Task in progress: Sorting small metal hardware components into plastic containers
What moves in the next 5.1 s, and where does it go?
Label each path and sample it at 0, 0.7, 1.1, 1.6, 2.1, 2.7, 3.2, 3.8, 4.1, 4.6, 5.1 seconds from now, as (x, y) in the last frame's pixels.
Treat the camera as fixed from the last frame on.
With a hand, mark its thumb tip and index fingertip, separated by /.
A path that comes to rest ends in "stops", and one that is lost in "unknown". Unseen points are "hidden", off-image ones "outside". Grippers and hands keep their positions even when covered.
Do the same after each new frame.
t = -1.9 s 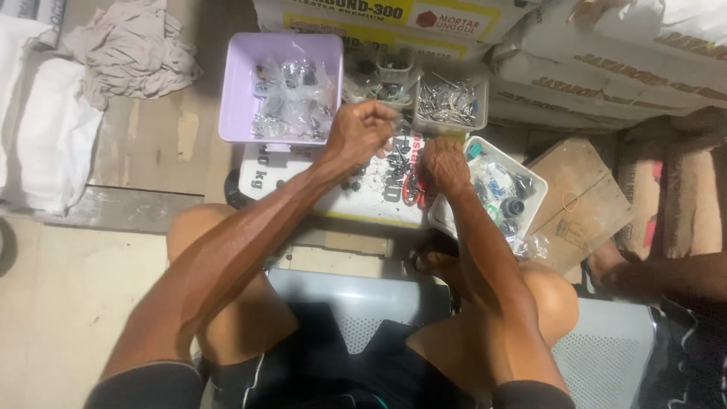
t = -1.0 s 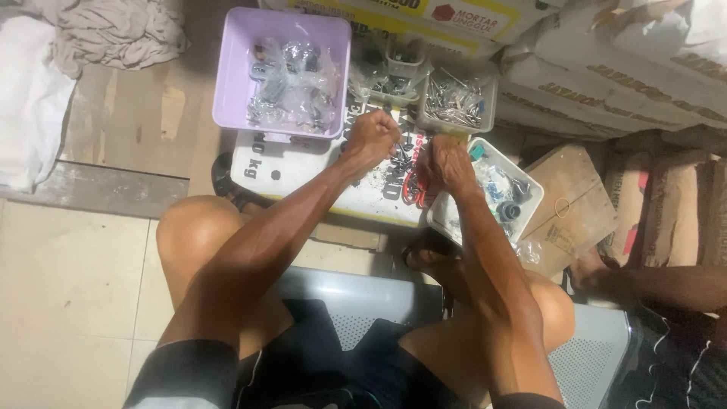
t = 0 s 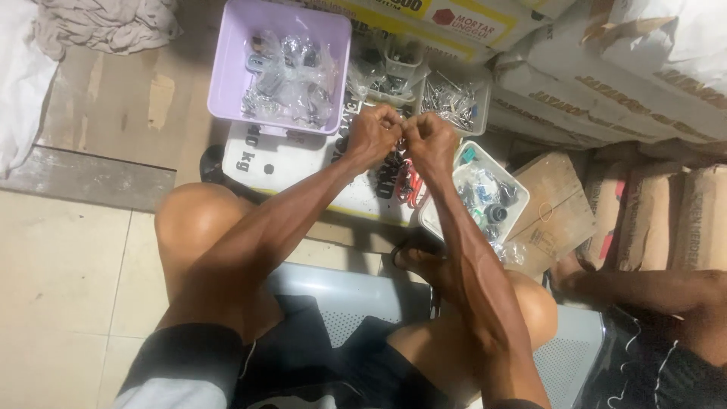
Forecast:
left hand: (399, 126)/(403, 124) (390, 125)/(389, 135) (363, 148)/(359, 151) (382, 136)/(383, 146) (390, 139)/(393, 132) (389, 142)/(392, 136) (395, 134)/(401, 128) (381, 148)/(383, 143) (356, 154)/(358, 159) (361, 148)/(359, 152) (364, 149)/(364, 152)
right hand: (407, 124)/(406, 129) (407, 143)/(408, 139) (422, 149)/(419, 141) (414, 144)/(420, 142) (419, 128)/(423, 120) (410, 133)/(411, 131) (405, 136)/(408, 123) (412, 154)/(412, 144) (421, 157)/(418, 159) (400, 193)/(396, 185) (400, 185)/(397, 183)

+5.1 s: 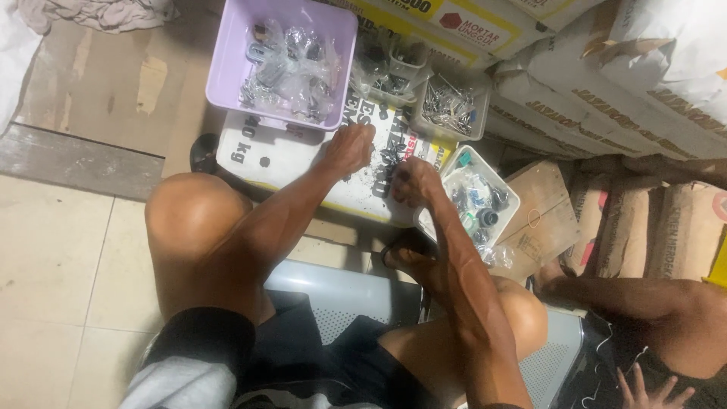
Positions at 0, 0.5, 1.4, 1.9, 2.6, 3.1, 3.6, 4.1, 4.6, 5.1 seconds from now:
left hand: (365, 147)/(364, 149) (365, 144)/(366, 142) (372, 132)/(373, 134) (380, 145)/(386, 146) (383, 139)/(375, 136) (391, 143)/(392, 143) (395, 149)/(395, 153) (398, 147)/(395, 144) (368, 143)/(367, 143) (367, 147)/(369, 151)
right hand: (398, 184)/(395, 182) (410, 163)/(407, 166) (416, 149)/(414, 151) (401, 171)/(402, 166) (404, 154)/(403, 147) (412, 142)/(411, 132) (406, 152)/(406, 148) (398, 160)/(406, 158) (391, 202)/(397, 193) (400, 175)/(399, 162)

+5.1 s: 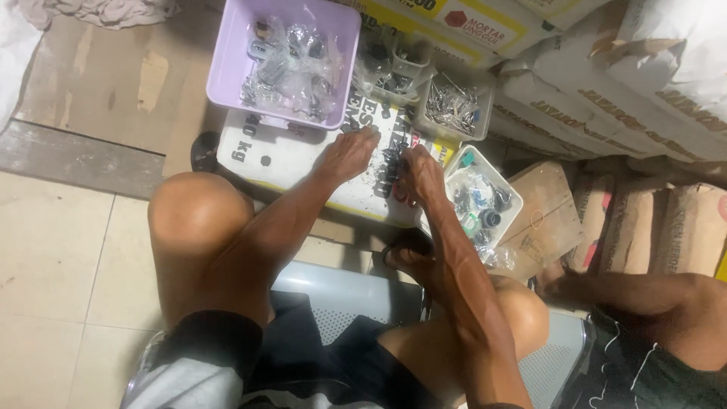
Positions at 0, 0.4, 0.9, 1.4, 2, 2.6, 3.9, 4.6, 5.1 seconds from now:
left hand: (369, 146)/(370, 150) (396, 154)/(405, 156) (398, 152)/(397, 156) (404, 141)/(403, 145) (378, 153)/(375, 153) (389, 174)/(385, 177) (397, 217)/(399, 206) (389, 202)/(383, 196) (375, 157)/(374, 155)
right hand: (402, 174)/(401, 161) (407, 160)/(407, 159) (407, 155)/(405, 147) (407, 150)/(409, 144) (410, 153)/(412, 143) (416, 196)/(415, 197) (432, 183)/(433, 188) (423, 189)/(428, 188) (429, 169)/(421, 167)

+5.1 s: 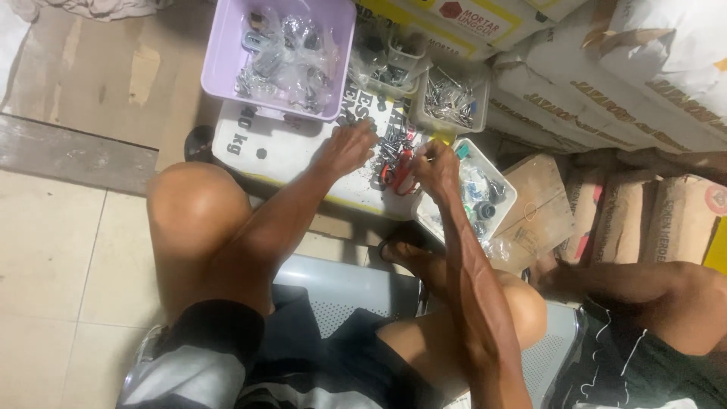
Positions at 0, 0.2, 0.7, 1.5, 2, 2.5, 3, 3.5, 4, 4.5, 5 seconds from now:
small metal screw: (416, 156) (411, 150) (409, 130) (402, 116) hidden hidden hidden hidden hidden hidden hidden
small metal screw: hidden hidden hidden hidden hidden hidden (407, 134) (380, 146) (394, 141) (403, 141) hidden
left hand: (368, 149)/(368, 147) (369, 140)/(367, 141) (388, 121)/(392, 120) (403, 117)/(408, 115) (383, 156)/(385, 157) (355, 172)/(357, 168) (391, 147)/(393, 154) (373, 151)/(369, 163) (386, 135)/(385, 143) (365, 145)/(364, 143) (365, 156)/(361, 154)
right hand: (422, 161)/(414, 159) (417, 150)/(407, 153) (422, 143)/(418, 147) (405, 127)/(407, 113) (402, 159)/(408, 153) (391, 180)/(394, 174) (414, 133)/(411, 130) (385, 157)/(379, 149) (387, 149)/(394, 139) (395, 143)/(404, 138) (386, 151)/(385, 137)

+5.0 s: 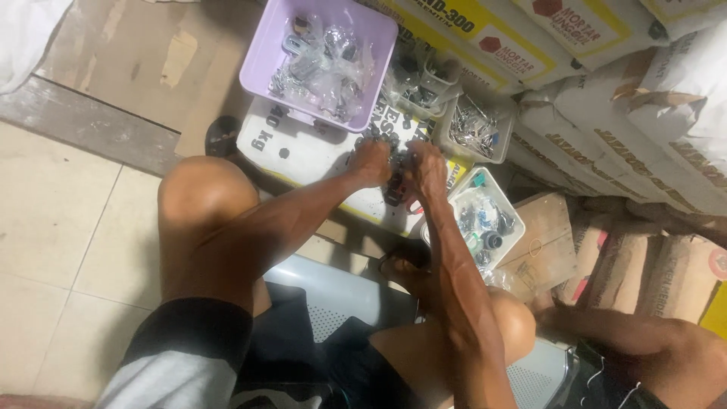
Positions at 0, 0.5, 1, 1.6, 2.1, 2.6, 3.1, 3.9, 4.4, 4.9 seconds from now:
left hand: (385, 167)/(381, 165) (384, 172)/(382, 174) (406, 164)/(403, 165) (408, 149)/(412, 145) (400, 150)/(399, 157) (404, 148)/(399, 142) (398, 159)/(393, 159) (384, 154)/(382, 155) (378, 166)/(376, 166) (396, 157)/(397, 159)
right hand: (406, 165)/(406, 152) (405, 160)/(407, 161) (417, 156)/(422, 148) (419, 146)/(424, 139) (419, 147)/(420, 145) (416, 152)/(415, 141) (406, 163)/(405, 154) (406, 165)/(406, 159) (400, 174)/(401, 169) (418, 157)/(418, 146)

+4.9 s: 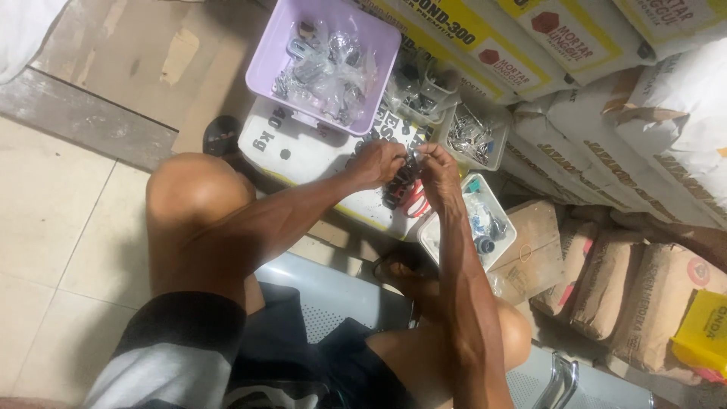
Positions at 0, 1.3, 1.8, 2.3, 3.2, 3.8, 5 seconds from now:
small metal screw: hidden hidden hidden (408, 161) (414, 151) (414, 153) (417, 147)
left hand: (397, 160)/(397, 162) (384, 163)/(383, 165) (384, 161)/(380, 165) (405, 165)/(399, 169) (407, 164)/(403, 165) (407, 161)/(409, 165) (413, 145)/(410, 153)
right hand: (418, 160)/(418, 150) (412, 166)/(415, 166) (404, 187)/(405, 179) (412, 163)/(412, 156) (417, 150)/(418, 145) (420, 151)/(421, 151) (416, 155)/(412, 144)

